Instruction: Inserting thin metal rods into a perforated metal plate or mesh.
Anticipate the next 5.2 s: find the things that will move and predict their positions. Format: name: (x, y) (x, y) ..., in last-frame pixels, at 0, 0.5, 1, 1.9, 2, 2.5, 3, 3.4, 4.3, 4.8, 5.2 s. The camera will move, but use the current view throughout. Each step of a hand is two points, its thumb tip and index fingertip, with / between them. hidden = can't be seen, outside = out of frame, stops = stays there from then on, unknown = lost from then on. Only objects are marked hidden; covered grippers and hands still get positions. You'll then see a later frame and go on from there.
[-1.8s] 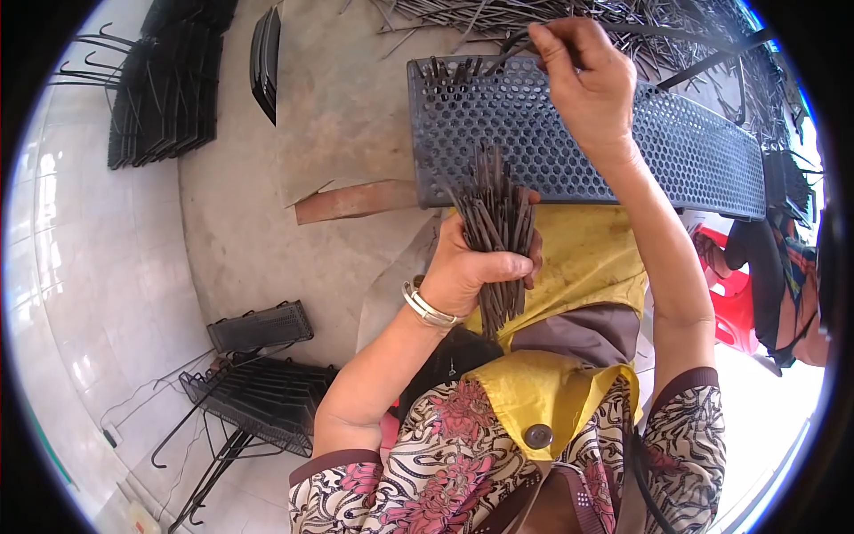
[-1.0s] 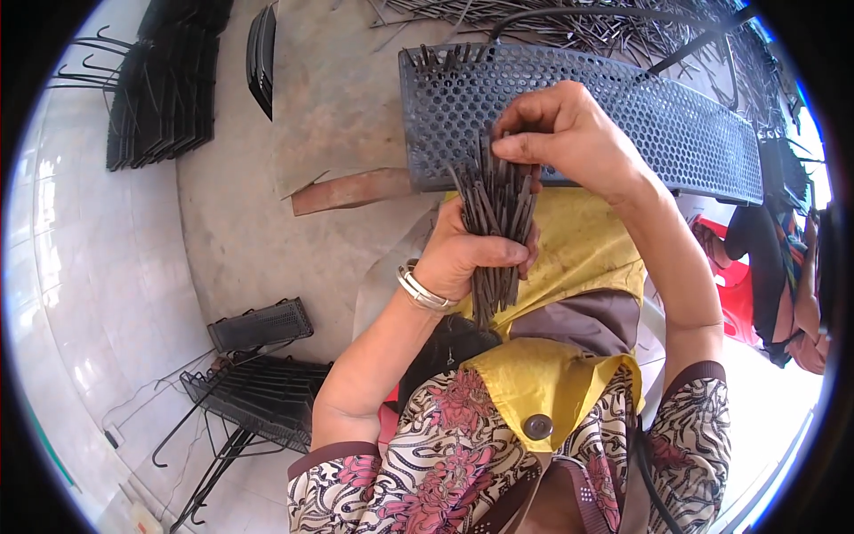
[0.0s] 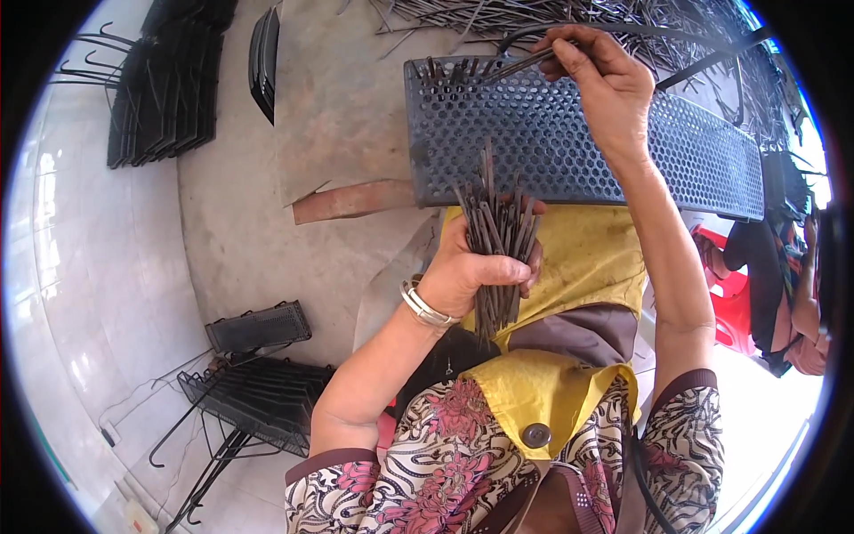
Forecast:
thin metal rod: (520, 64) (518, 68) (489, 67) hidden hidden hidden hidden hidden hidden hidden hidden
few thin metal rods: hidden hidden hidden (518, 187) (524, 183) (535, 69) (447, 53) (446, 58) (424, 51) hidden hidden
right hand: (560, 47)/(549, 33) (549, 56)/(537, 43) (504, 54)/(502, 49) (516, 161)/(505, 162) (525, 157)/(513, 160) (569, 37)/(553, 28) (469, 25)/(468, 23) (458, 25)/(454, 22) (424, 55)/(434, 56) (415, 65)/(422, 60) (477, 87)/(478, 73)

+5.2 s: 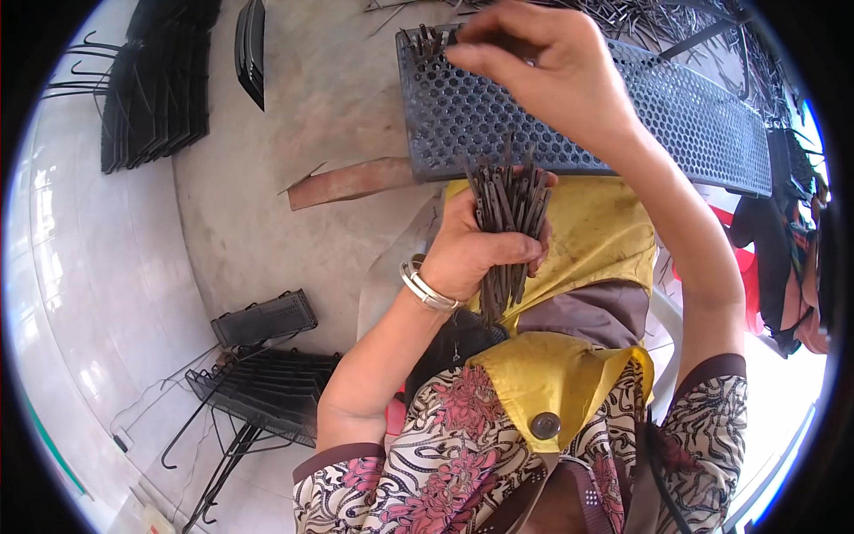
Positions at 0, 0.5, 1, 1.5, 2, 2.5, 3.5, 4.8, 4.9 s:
bundle of thin metal rods: (507, 220) (504, 216) (503, 215) (502, 214) (501, 213) (504, 215) (500, 214) (522, 195) (513, 193)
thin metal rod: hidden (530, 99) (454, 37) (446, 39) hidden hidden hidden hidden hidden
thin metal rod: hidden hidden hidden hidden hidden (528, 123) (447, 41) hidden hidden
right hand: (471, 52)/(471, 39) (550, 51)/(541, 61) (474, 27)/(461, 11) (484, 44)/(483, 38) (469, 37)/(486, 31) (533, 78)/(530, 90) (454, 42)/(471, 37) (554, 182)/(530, 169) (549, 194)/(522, 184)

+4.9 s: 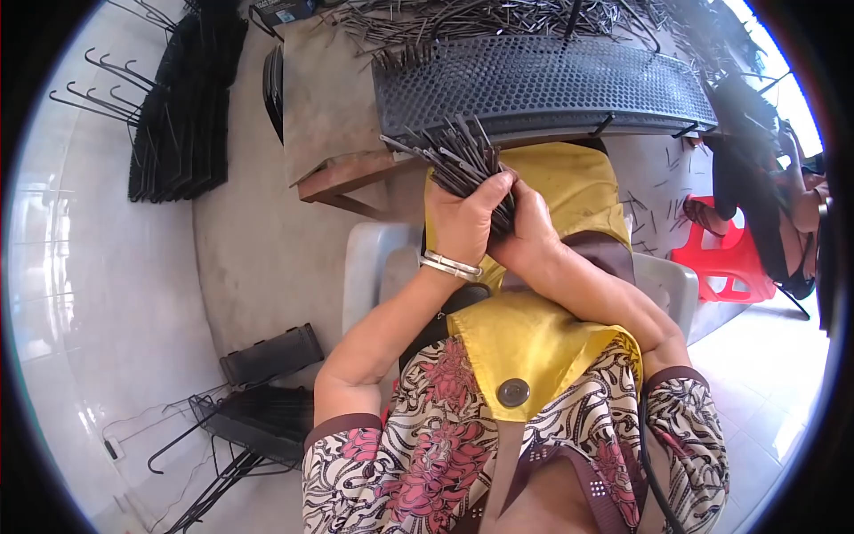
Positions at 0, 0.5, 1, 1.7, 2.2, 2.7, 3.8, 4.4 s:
bundle of thin metal rods: (467, 167) (452, 176) (417, 175) (354, 174) (363, 169) (332, 190) (413, 197) (397, 200)
perforated metal plate rack: (547, 84) (547, 84) (547, 84) (547, 84) (524, 92) (523, 99) (503, 102) (503, 102)
thin metal rod: hidden (480, 162) (476, 93) (423, 53) hidden hidden hidden hidden
left hand: (500, 178)/(494, 166) (483, 196)/(479, 176) (455, 182)/(448, 172) (392, 165)/(382, 155) (396, 170)/(383, 158) (366, 183)/(347, 175) (451, 207)/(443, 185) (433, 198)/(422, 189)
right hand: (502, 170)/(477, 163) (487, 143)/(479, 142) (497, 62)/(499, 57) (429, 36)/(434, 30) (475, 125)/(468, 79) (486, 154)/(473, 116) (437, 156)/(433, 148) (452, 94)/(448, 87)

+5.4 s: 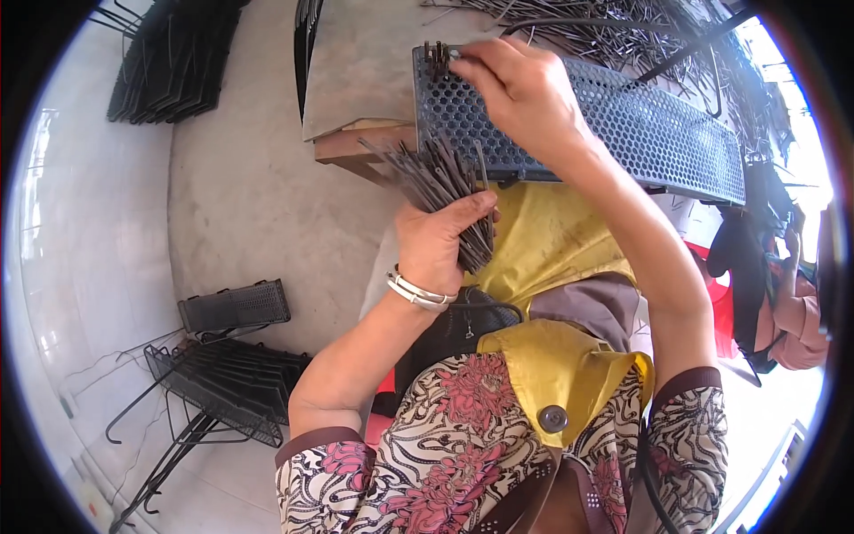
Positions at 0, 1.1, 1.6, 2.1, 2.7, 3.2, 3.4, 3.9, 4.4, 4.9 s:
thin metal rod: (482, 167) (485, 170) (492, 170) (486, 170) (486, 172) (506, 148) (500, 61) (468, 55) hidden hidden
right hand: (462, 76)/(465, 66) (469, 82)/(466, 62) (451, 51)/(455, 36) (459, 52)/(459, 45) (440, 65)/(444, 62) (518, 104)/(518, 103) (530, 26)/(538, 24) (491, 32)/(498, 23) (465, 56)/(457, 47) (491, 153)/(492, 151)

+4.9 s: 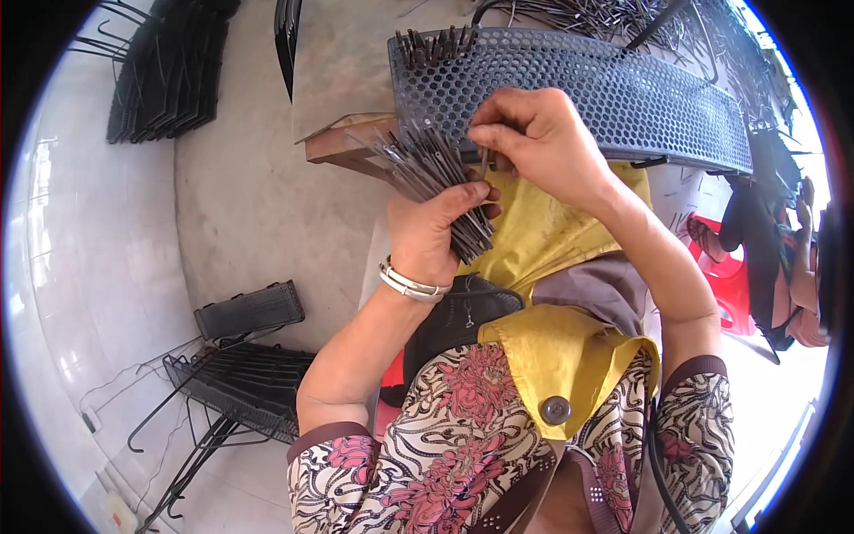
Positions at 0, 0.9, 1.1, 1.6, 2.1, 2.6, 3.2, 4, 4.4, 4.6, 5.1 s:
thin metal rod: (483, 160) (480, 40) (460, 38) hidden hidden hidden hidden hidden hidden hidden hidden
right hand: (475, 135)/(477, 133) (503, 11)/(504, 0) (464, 1)/outside (449, 71)/(449, 49) (468, 11)/(466, 4) (430, 29)/(428, 24) (454, 147)/(458, 145) (435, 49)/(423, 31) (428, 45)/(426, 36) (410, 47)/(420, 34) (471, 108)/(477, 113)

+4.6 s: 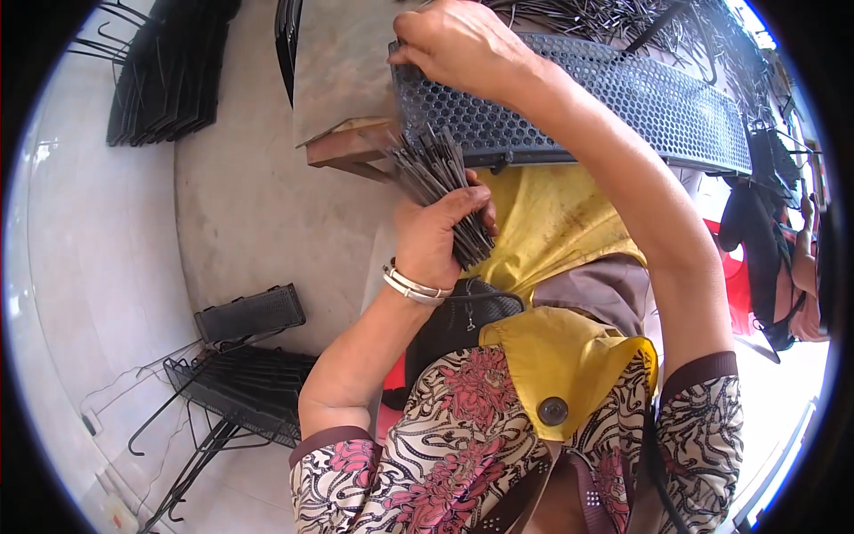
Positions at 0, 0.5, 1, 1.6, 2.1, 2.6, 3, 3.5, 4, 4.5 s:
bundle of thin metal rods: (444, 184) (439, 181) (429, 180) (434, 182) (432, 181) (432, 180) (431, 181) (442, 187) (431, 190) (426, 185)
thin metal rod: hidden (473, 147) (480, 64) (438, 46) hidden hidden hidden hidden hidden hidden
thin metal rod: hidden hidden (469, 143) (470, 143) (470, 153) (463, 50) (435, 54) hidden hidden hidden
thin metal rod: hidden hidden hidden hidden hidden hidden hidden hidden (473, 159) (458, 53)
left hand: (483, 191)/(475, 181) (483, 188)/(477, 179) (473, 183)/(469, 177) (476, 187)/(470, 182) (474, 187)/(470, 181) (474, 187)/(466, 181) (476, 188)/(468, 182) (478, 192)/(474, 184) (463, 187)/(469, 181) (467, 181)/(461, 180)
right hand: (404, 52)/(415, 39) (466, 113)/(472, 118) (510, 22)/(505, 26) (445, 13)/(447, 12) (463, 122)/(463, 118) (488, 16)/(491, 11) (457, 29)/(455, 21) (451, 133)/(451, 129) (472, 136)/(473, 130) (486, 28)/(491, 21)

